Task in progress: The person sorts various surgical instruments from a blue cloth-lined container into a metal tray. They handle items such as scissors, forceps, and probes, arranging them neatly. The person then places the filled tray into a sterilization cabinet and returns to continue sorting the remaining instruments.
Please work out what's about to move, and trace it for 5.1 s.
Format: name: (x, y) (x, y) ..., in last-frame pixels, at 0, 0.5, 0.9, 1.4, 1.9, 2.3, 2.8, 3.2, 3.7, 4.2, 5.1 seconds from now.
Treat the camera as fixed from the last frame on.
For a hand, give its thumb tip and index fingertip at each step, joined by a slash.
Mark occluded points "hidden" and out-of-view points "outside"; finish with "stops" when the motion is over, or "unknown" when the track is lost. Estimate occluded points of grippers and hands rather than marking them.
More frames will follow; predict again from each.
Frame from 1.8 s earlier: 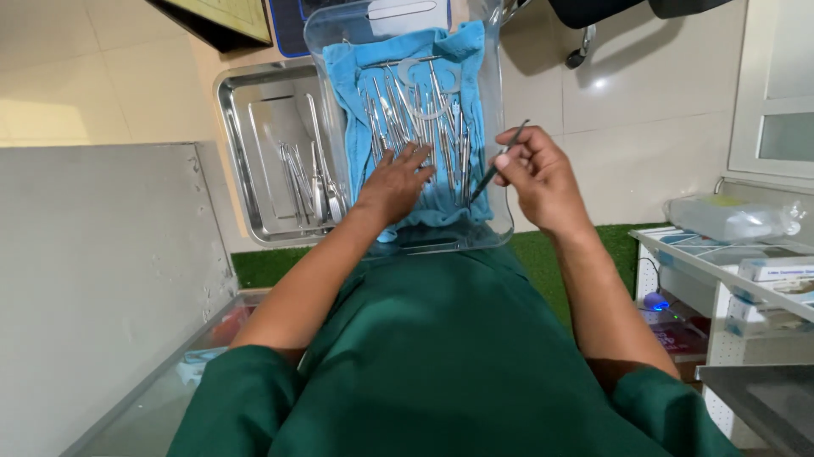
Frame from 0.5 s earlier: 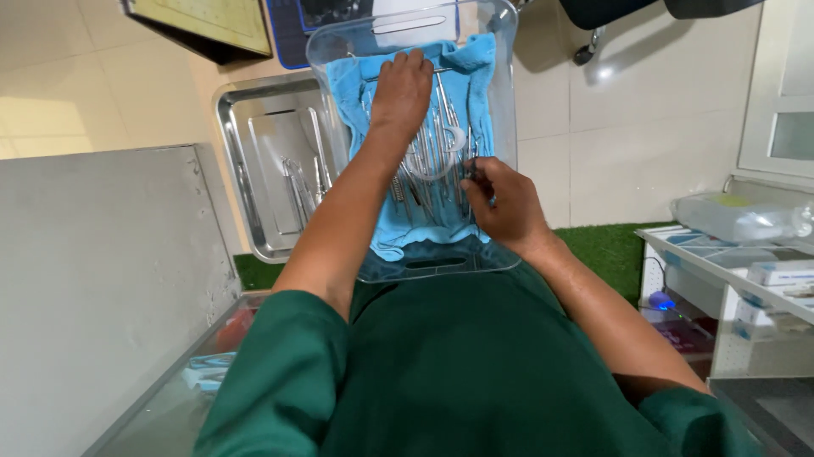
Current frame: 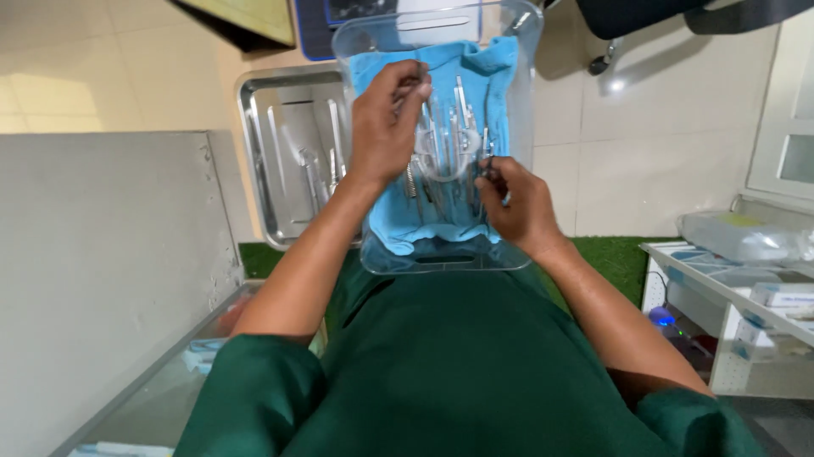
steel tweezers: (485, 188) (472, 189) (444, 193) (373, 207) (306, 198) (292, 220) hidden hidden hidden hidden hidden
thin steel dental pick: (420, 95) (276, 193) (272, 202) hidden hidden hidden hidden hidden hidden hidden hidden
clear plastic cheek retractor: (446, 154) (446, 154) (446, 154) (446, 154) (446, 154) (403, 174) (446, 129) (455, 101) stops
left hand: (425, 92)/(423, 74) (287, 189)/(278, 179) (297, 196)/(285, 182) (340, 226)/(341, 205) (307, 213)/(303, 200) (285, 217)/(281, 203) (301, 201)/(299, 191) (421, 174)/(411, 163) (413, 163)/(391, 139) (421, 159)/(407, 142) (406, 162)/(397, 146)
right hand: (479, 181)/(485, 166) (470, 175)/(479, 163) (443, 185)/(446, 170) (373, 202)/(374, 191) (388, 199)/(385, 176) (433, 183)/(436, 162) (456, 157)/(450, 150) (432, 167)/(426, 158) (424, 156)/(440, 129) (422, 159)/(428, 149) (447, 156)/(440, 164)

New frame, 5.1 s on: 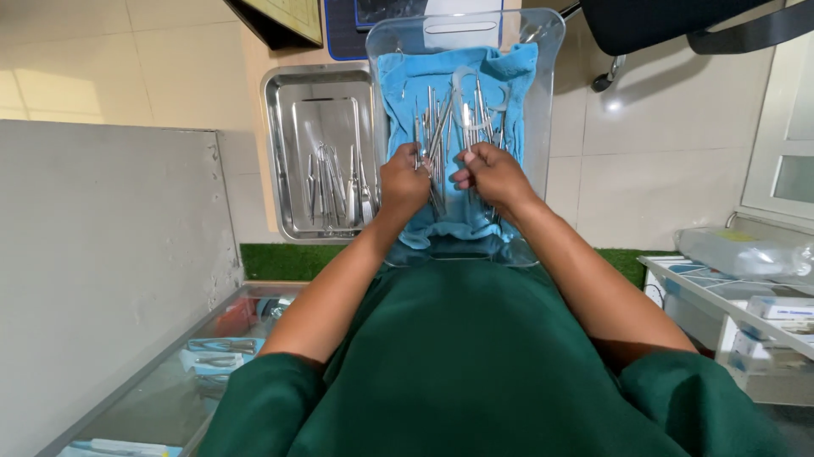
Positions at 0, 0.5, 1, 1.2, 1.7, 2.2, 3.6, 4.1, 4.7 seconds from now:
hook-tipped steel dental probe: (429, 155) (429, 158) (433, 168) (431, 169) (439, 172) (447, 185) (445, 173) (444, 189) (428, 128)
long slender steel probe: hidden hidden (458, 171) (465, 167) (484, 161) (495, 146) hidden hidden hidden
left hand: (424, 159)/(416, 144) (435, 158)/(430, 139) (443, 157)/(444, 138) (444, 162)/(449, 137) (450, 176)/(460, 156) (456, 195)/(463, 157) (447, 163)/(466, 138) (448, 177)/(469, 153) (419, 112)/(438, 79)
right hand: (466, 154)/(458, 162) (467, 181)/(464, 171) (458, 186)/(458, 181) (464, 179)/(466, 177) (467, 179)/(475, 169) (465, 175)/(475, 165) (491, 131)/(480, 123) (505, 104)/(494, 108) (448, 187)/(445, 189)

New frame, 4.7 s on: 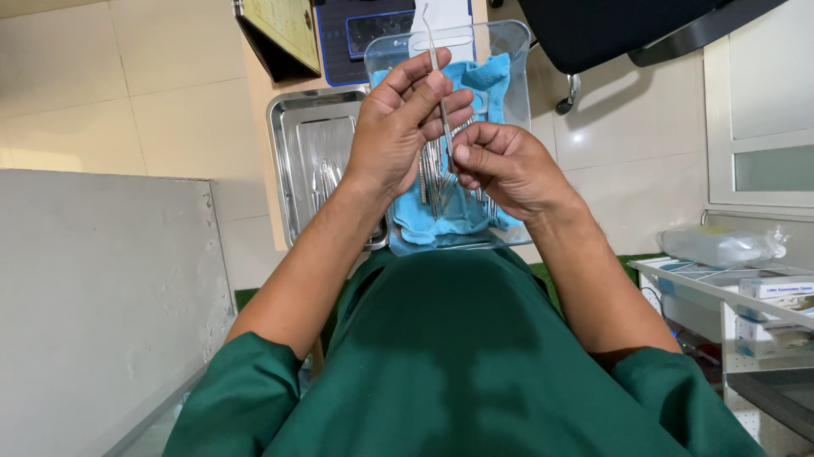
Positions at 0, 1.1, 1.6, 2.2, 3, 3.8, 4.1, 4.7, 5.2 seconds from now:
hook-tipped steel dental probe: (440, 95) (308, 192) hidden hidden hidden hidden hidden hidden hidden
steel instrument with thick ribbed handle: hidden (422, 174) (430, 170) (439, 166) (453, 150) (344, 160) (296, 179) (302, 170) (297, 163)
left hand: (432, 80)/(443, 56) (305, 187)/(303, 181) (348, 166)/(344, 160) (358, 177)/(355, 168) (453, 179)/(446, 156) (350, 187)/(344, 164) (294, 193)/(291, 175) (292, 188)/(295, 187) (307, 170)/(304, 168)
right hand: (462, 146)/(459, 151) (459, 158)/(460, 163) (412, 175)/(430, 160) (435, 175)/(442, 162) (458, 149)/(463, 125) (457, 139)/(454, 126) (448, 166)/(445, 156) (455, 168)/(452, 160) (481, 153)/(478, 151)

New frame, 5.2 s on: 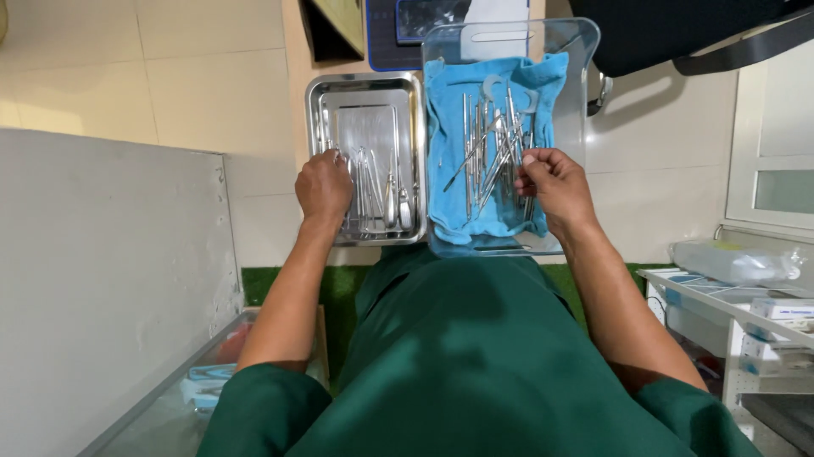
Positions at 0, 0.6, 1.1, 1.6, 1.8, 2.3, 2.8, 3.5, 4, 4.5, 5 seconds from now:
white paper tissue: (495, 28) (487, 16) outside (328, 79) (324, 70) (323, 72) (433, 157) (524, 107) (511, 2) (520, 27) (520, 27)
left hand: (342, 159)/(338, 156) (429, 212)/(426, 201) (425, 197)/(419, 183) (355, 170)/(325, 152) (353, 180)/(320, 159) (354, 185)/(318, 160) (427, 173)/(398, 124) (516, 143)/(506, 115) (479, 175)/(465, 163) (476, 180)/(462, 168) (476, 177)/(463, 158)
right hand: (528, 157)/(523, 155) outside outside (347, 112)/(315, 82) (338, 115)/(311, 91) (341, 109)/(322, 96) (431, 147)/(423, 130) (549, 88)/(542, 72) outside outside/(554, 17) (562, 71)/(563, 71)

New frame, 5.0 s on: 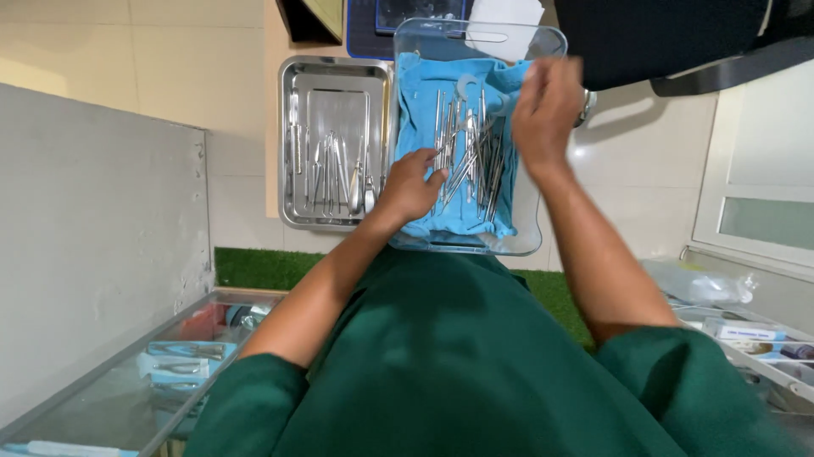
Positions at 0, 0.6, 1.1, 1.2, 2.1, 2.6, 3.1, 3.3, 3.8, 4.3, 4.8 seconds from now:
small thin steel tool: hidden hidden (415, 114) (412, 117) (399, 190) (343, 121) (371, 121) (364, 117) hidden hidden hidden
left hand: (444, 171)/(433, 152) (429, 151)/(427, 137) (417, 171)/(393, 128) (416, 173)/(395, 130) (399, 196)/(403, 178) (347, 136)/(339, 121) (379, 132)/(369, 118) (375, 128)/(366, 116) (431, 196)/(432, 178) stops
right hand: (529, 74)/(531, 74) (481, 163)/(493, 156) (413, 115)/(417, 105) (411, 115)/(421, 106) (405, 220)/(401, 206) (418, 222)/(422, 217) (467, 214)/(473, 210) (478, 185)/(484, 187) (438, 154)/(458, 144) stops

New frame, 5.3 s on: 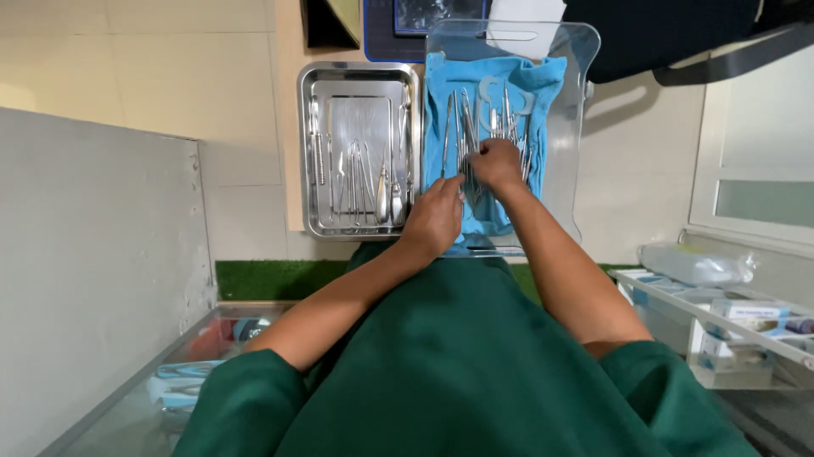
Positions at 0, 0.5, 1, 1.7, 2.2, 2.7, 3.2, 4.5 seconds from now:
bunch of steel dental probes: (471, 142) (509, 130) (506, 161) (499, 164) (497, 166) (490, 161) (490, 163) (407, 148)
left hand: (459, 197)/(460, 178) (498, 169)/(496, 144) (497, 170)/(497, 150) (490, 178)/(487, 151) (498, 164)/(498, 144) (499, 154)/(497, 142) (498, 158)/(494, 142) (421, 149)/(406, 128)
right hand: (470, 155)/(478, 157) (501, 147)/(498, 154) (504, 173)/(505, 177) (504, 177)/(501, 183) (498, 190)/(494, 189) (500, 186)/(494, 180) (494, 192)/(492, 178) (468, 195)/(461, 192)

